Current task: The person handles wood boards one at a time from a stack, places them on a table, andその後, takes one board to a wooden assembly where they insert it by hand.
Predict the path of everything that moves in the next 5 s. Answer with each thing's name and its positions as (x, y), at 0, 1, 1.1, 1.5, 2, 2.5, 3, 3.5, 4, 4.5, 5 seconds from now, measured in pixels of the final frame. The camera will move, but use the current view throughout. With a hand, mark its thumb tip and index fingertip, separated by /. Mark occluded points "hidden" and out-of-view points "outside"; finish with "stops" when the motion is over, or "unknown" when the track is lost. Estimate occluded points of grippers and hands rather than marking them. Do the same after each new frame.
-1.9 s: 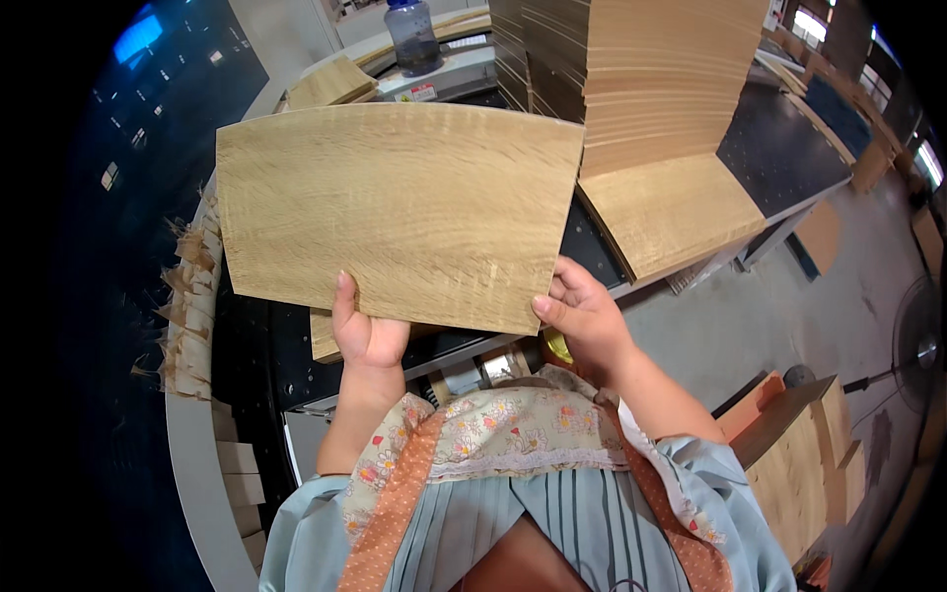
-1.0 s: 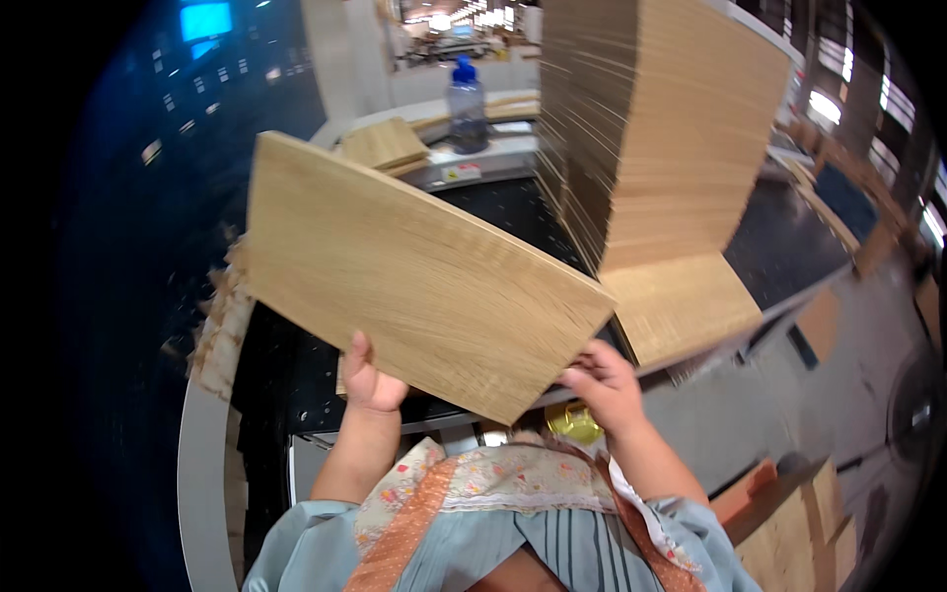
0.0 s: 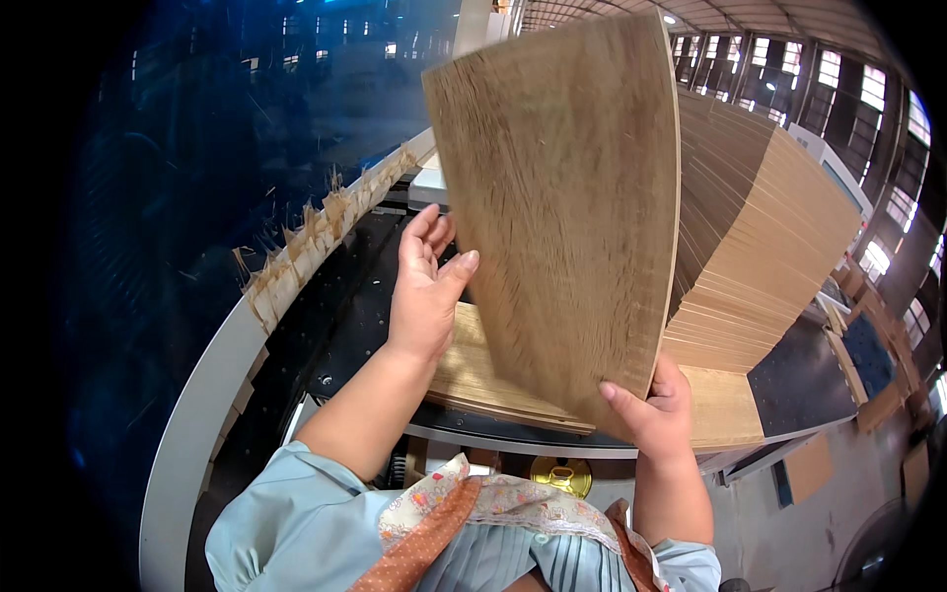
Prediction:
light oak board: (562, 222) (480, 283) (481, 282) (467, 308) (442, 311) (444, 312) (452, 303) (448, 303) (483, 235) (455, 261) (456, 255)
light oak board: hidden hidden hidden hidden (382, 223) (382, 223) (537, 257) (532, 266) (511, 312) (502, 374) (501, 383)
left hand: (480, 265)/(449, 218) (491, 369)/(503, 330) (493, 368)/(506, 332) (461, 344)/(487, 329) (410, 327)/(431, 317) (398, 334)/(413, 320) (394, 342)/(405, 328) (400, 336)/(414, 321) (418, 227)/(440, 222) (450, 253)/(455, 258) (449, 255)/(459, 273)
right hand: (612, 391)/(619, 357) (591, 417)/(595, 385) (580, 418)/(586, 386) (598, 401)/(589, 379) (593, 401)/(602, 384) (585, 353)/(596, 326) (576, 292)/(582, 282) (575, 311)/(578, 306) (589, 344)/(597, 338) (602, 436)/(605, 429) (625, 429)/(625, 423)

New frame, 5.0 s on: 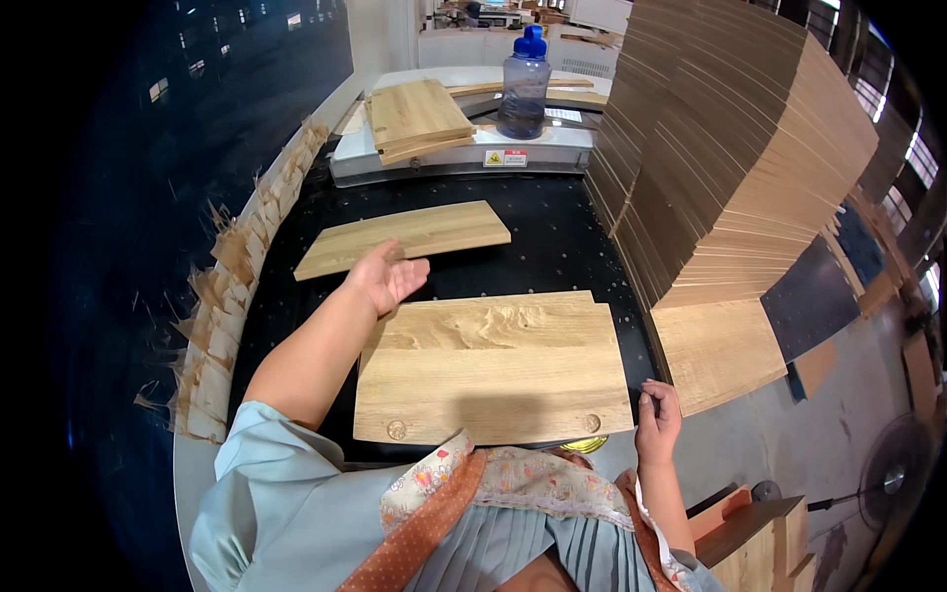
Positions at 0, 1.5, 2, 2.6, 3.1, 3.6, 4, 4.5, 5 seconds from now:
light oak board: (402, 237) (380, 206) (384, 208) (390, 209) (359, 219) hidden hidden hidden hidden
small stack of drilled oak boards: (488, 373) (488, 373) (488, 373) (488, 373) (480, 360) (515, 419) (530, 409) (487, 347) (489, 345)
left hand: (396, 235)/(415, 252) (397, 236)/(396, 211) unknown
right hand: (647, 398)/(647, 392) (654, 400)/(652, 398) (656, 402)/(656, 400) (641, 392)/(641, 387) (586, 364)/(602, 322) (631, 450)/(627, 426) (653, 440)/(642, 408) (605, 395)/(612, 328) (600, 393)/(603, 340)

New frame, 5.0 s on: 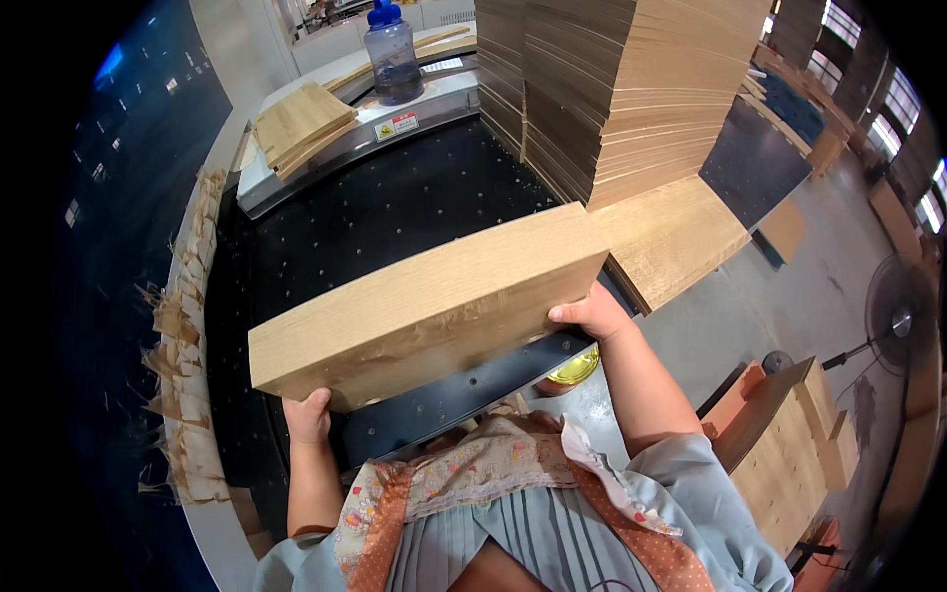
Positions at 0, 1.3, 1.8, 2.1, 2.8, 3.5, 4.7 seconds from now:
small stack of drilled oak boards: (432, 308) (756, 420) (780, 390) (788, 386) (810, 379) (813, 387) (816, 397)
left hand: (322, 391)/(302, 345) (769, 364)/(762, 348) (803, 343)/(798, 346) (818, 355)/(812, 357) (830, 397)/(824, 403) (828, 411)/(823, 420) (829, 380)/(818, 380)
right hand: (553, 316)/(542, 263) (780, 472)/(772, 467) (782, 444)/(768, 450) (777, 427)/(762, 431) (794, 351)/(788, 353) (805, 341)/(800, 343) (816, 355)/(809, 353)

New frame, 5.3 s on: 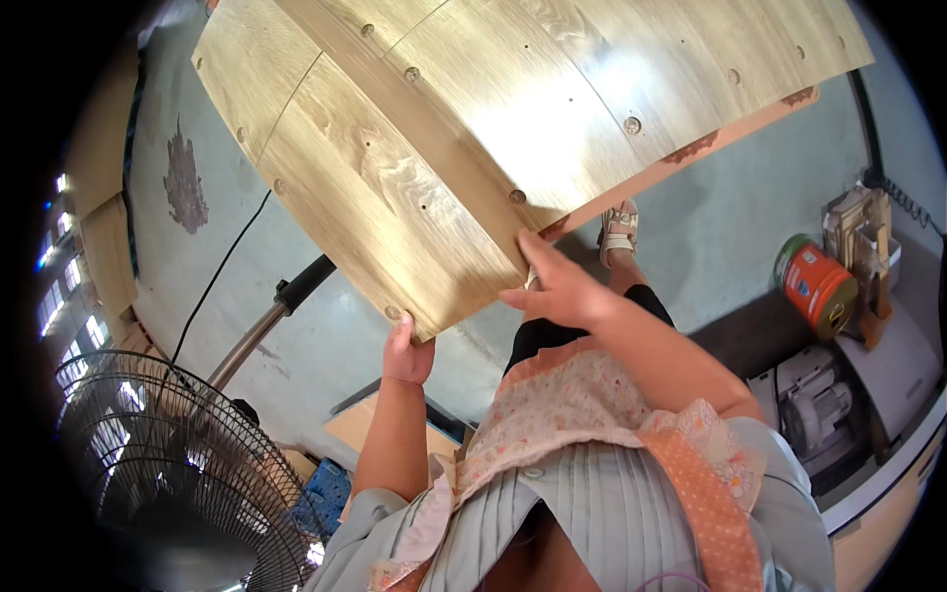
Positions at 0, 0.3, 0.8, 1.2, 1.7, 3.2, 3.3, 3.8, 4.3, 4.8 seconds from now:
left hand: (402, 314)/(415, 291) (396, 312)/(411, 291) (380, 293)/(407, 270) (362, 300)/(392, 275) (360, 265)/(375, 250) (236, 157)/(268, 140) (234, 162)/(268, 141) (244, 147)/(275, 125) stops
right hand: (509, 295)/(528, 231) (496, 290)/(516, 234) (510, 254)/(518, 229) (485, 246)/(505, 199) (407, 188)/(435, 138) (325, 26)/(351, 44) (345, 13)/(363, 38) (354, 28)/(366, 51) (367, 39)/(370, 51) (357, 40)/(370, 44)

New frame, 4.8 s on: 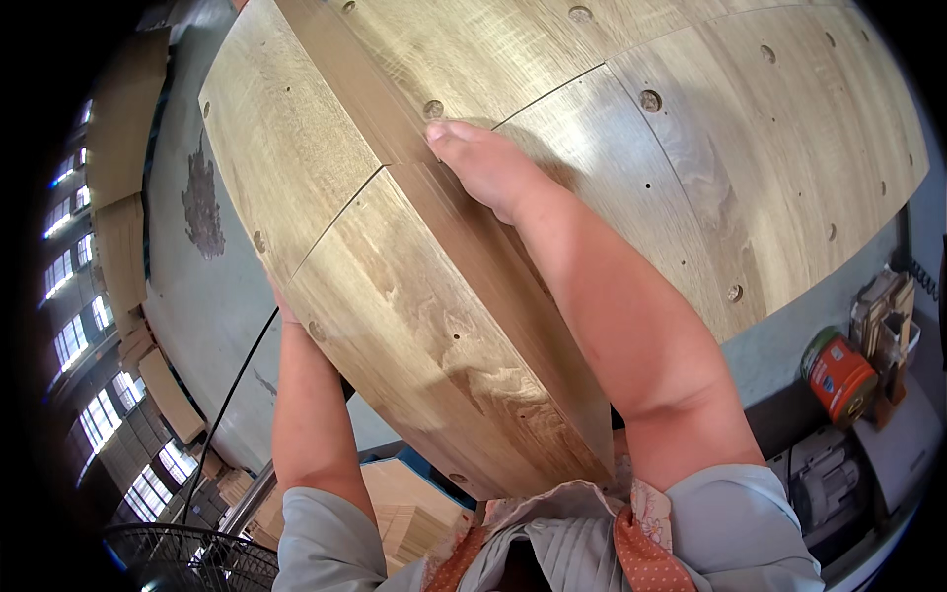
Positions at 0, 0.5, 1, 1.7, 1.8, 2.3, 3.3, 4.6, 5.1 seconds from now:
small stack of drilled oak boards: (441, 340) (441, 340) (441, 340) (440, 347) (439, 346) (444, 353) (475, 361) (460, 381) (467, 373)
left hand: (270, 236)/(309, 208) (269, 251)/(306, 220) (282, 246)/(320, 216) (261, 258)/(289, 229) (273, 256)/(294, 230) (276, 257)/(298, 231) (372, 217)/(310, 162) unknown
right hand: (425, 129)/(434, 125) (427, 140)/(429, 132) (420, 152)/(428, 141) (365, 158)/(391, 128) (362, 160)/(386, 124) (368, 168)/(383, 123) (587, 450)/(614, 355) (521, 472)/(519, 420) (563, 479)/(576, 422)

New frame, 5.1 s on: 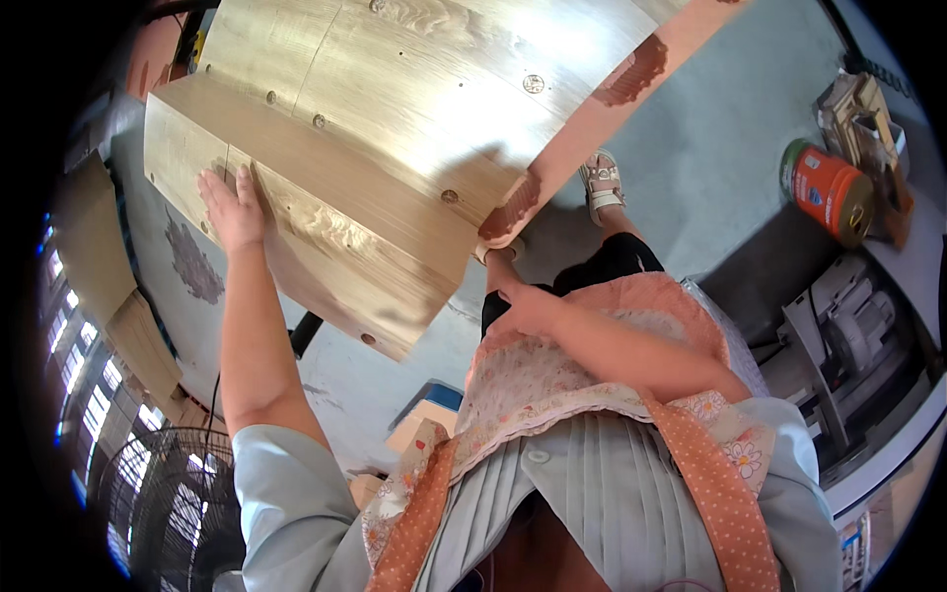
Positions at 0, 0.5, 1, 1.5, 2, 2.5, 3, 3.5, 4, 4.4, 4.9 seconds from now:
small stack of drilled oak boards: (348, 249) (347, 249) (343, 249) (344, 249) (340, 245) (322, 258) hidden hidden hidden hidden hidden
left hand: (245, 173)/(208, 171) (322, 226)/(277, 217) (322, 220)/(278, 213) (321, 225)/(277, 216) (325, 222)/(280, 215) (446, 165)/(411, 143) unknown
right hand: (484, 331)/(494, 278) (469, 290)/(467, 279) (470, 277)/(462, 273) (483, 262)/(468, 255) (522, 277)/(520, 278) (763, 263)/(767, 259) (901, 212)/(895, 193) unknown

